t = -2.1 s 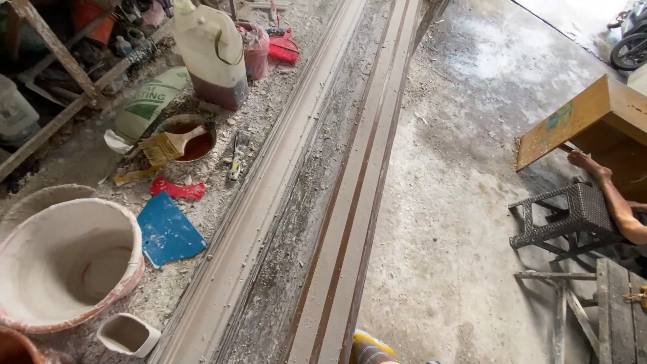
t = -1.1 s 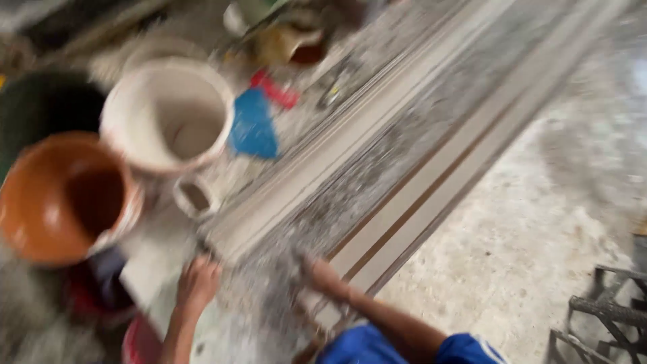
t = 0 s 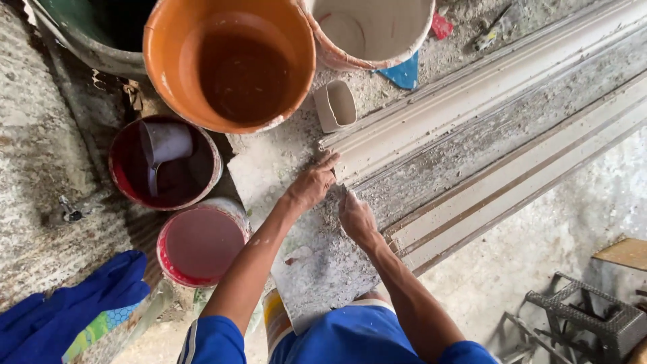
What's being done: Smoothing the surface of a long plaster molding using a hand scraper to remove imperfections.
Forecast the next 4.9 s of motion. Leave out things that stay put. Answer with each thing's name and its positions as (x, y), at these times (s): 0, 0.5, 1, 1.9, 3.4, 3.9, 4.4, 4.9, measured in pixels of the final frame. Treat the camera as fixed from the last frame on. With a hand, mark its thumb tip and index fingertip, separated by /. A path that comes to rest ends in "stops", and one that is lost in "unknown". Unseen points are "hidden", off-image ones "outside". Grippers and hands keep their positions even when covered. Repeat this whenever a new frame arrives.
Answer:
metal hand scraper: (345, 191) (346, 198) (345, 190) (344, 187) (345, 188) (344, 192) (348, 227) (336, 200)
left hand: (333, 181)/(329, 182) (331, 180)/(330, 183) (331, 177)/(332, 177) (327, 174)/(326, 169) (327, 175)/(324, 175) (329, 175)/(325, 174) (333, 179)/(332, 164) (332, 174)/(330, 162)
right hand: (338, 199)/(341, 204) (342, 208)/(342, 206) (339, 195)/(342, 202) (337, 193)/(340, 194) (342, 195)/(345, 190) (336, 200)/(337, 191) (343, 239)/(339, 219) (330, 213)/(326, 193)

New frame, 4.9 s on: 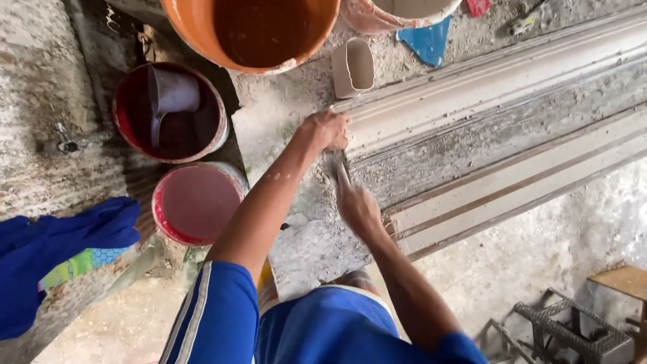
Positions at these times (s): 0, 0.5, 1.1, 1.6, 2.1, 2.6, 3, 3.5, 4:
metal hand scraper: (342, 174) (359, 192) (348, 160) (346, 170) (344, 179) (366, 173) (358, 189) (378, 159) (378, 146)
left hand: (341, 147)/(341, 135) (336, 168)/(339, 162) (340, 179)/(339, 168) (336, 175)/(340, 165) (338, 158)/(335, 164) (343, 159)/(344, 158) (346, 162)/(346, 165) (350, 164)/(351, 163) (354, 164)/(352, 168)
right hand: (333, 185)/(332, 165) (353, 191)/(354, 191) (340, 166)/(343, 170) (348, 174)/(350, 182) (343, 152)/(338, 163) (358, 151)/(355, 159) (347, 150)/(344, 161) (346, 130)/(351, 145) (346, 116)/(351, 126)

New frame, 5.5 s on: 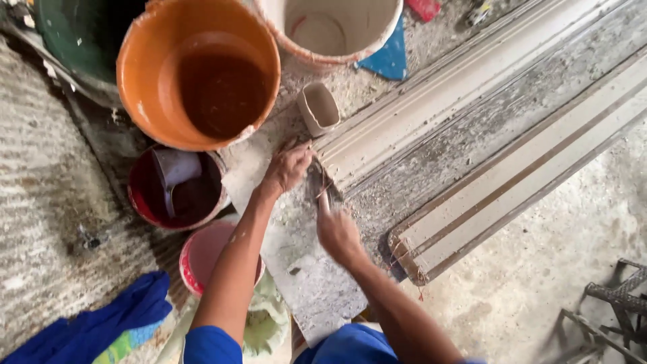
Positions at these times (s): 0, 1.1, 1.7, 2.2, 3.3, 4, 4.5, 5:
metal hand scraper: (325, 200) (309, 190) (374, 240) (353, 202) (365, 186) (356, 190) (346, 178) (366, 176)
left hand: (309, 156)/(316, 154) (305, 152)/(309, 141) (331, 222)/(335, 203) (315, 216)/(309, 205) (326, 205)/(304, 204) stops
right hand: (322, 215)/(322, 194) (310, 209)/(301, 185) (370, 218)/(370, 208) (352, 207)/(351, 200) (385, 188)/(372, 183) (372, 195)/(362, 188) (361, 178)/(357, 168) (378, 174)/(384, 175)

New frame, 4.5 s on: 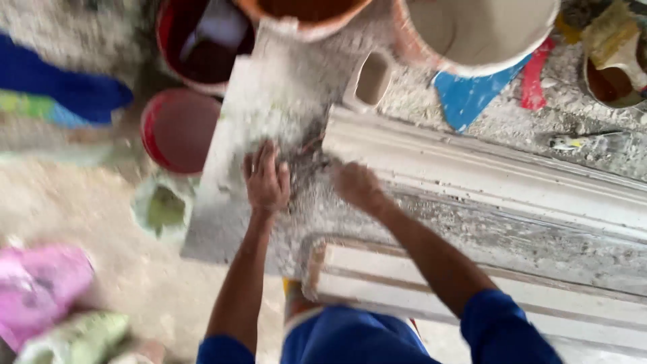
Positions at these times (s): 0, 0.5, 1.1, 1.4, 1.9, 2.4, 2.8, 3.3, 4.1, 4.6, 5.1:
metal hand scraper: (331, 164) (346, 177) (296, 232) (345, 192) (433, 194) (360, 189) (369, 188) (477, 211) (494, 216) (584, 238) (577, 234)
left hand: (286, 167)/(280, 151) (290, 170)/(280, 154) (263, 162)/(266, 164) (298, 143)/(300, 126) (364, 137)/(376, 133) (368, 143)/(379, 135) (372, 144)/(381, 135) (373, 150)/(383, 139) (455, 157)/(460, 135) (464, 162)/(464, 140) (459, 159)/(462, 140)
right hand: (342, 176)/(347, 165) (356, 185)/(360, 191) (293, 211)/(301, 197) (360, 190)/(363, 185) (447, 187)/(431, 188) (402, 185)/(396, 189) (387, 186)/(385, 189) (460, 195)/(458, 200) (536, 212)/(528, 219) (588, 227)/(584, 223) (578, 231)/(565, 230)

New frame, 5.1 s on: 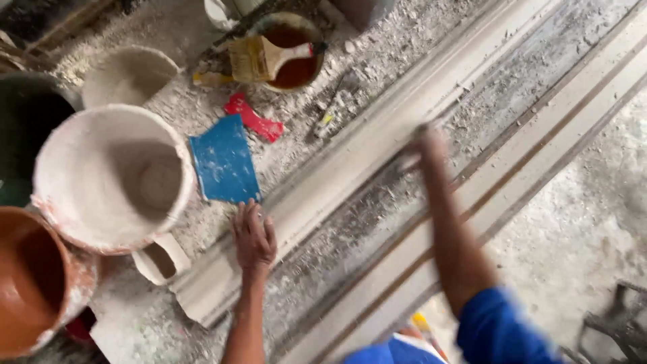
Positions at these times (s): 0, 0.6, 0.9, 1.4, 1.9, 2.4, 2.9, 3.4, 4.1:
metal hand scraper: (417, 147) (374, 185) (338, 213) (365, 184) (327, 225) (501, 67) (429, 143) (468, 91) outside
left hand: (271, 222)/(260, 208) (271, 224)/(262, 209) (267, 225)/(260, 210) (265, 227)/(257, 212) (265, 229)/(255, 215) (272, 216)/(256, 208) (393, 120)/(378, 106) (395, 104)/(379, 91) (385, 103)/(368, 96)
right hand: (413, 146)/(411, 150) (398, 183)/(382, 179) (363, 205)/(372, 193) (376, 189)/(401, 171) (332, 208)/(330, 205) (499, 62)/(513, 52) (435, 130)/(432, 130) (467, 76)/(467, 83) outside

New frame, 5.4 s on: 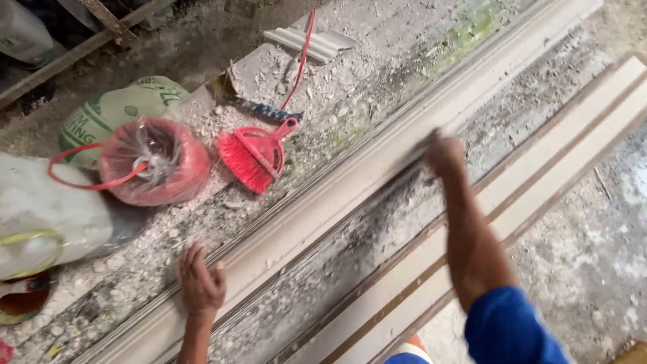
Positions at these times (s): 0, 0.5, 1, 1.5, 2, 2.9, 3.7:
metal hand scraper: (430, 150) (375, 198) (385, 204) (425, 156) (496, 97) (418, 171) (494, 109)
left hand: (220, 262)/(204, 248) (317, 186)/(298, 171) (343, 175)/(324, 160) (344, 171)/(325, 157) (342, 174)/(321, 160) stops
right hand: (432, 141)/(429, 146) (393, 172)/(396, 176) (395, 165)/(388, 180) (432, 149)/(438, 142) (496, 94)/(497, 94) (429, 136)/(431, 143) (486, 104)/(488, 102)

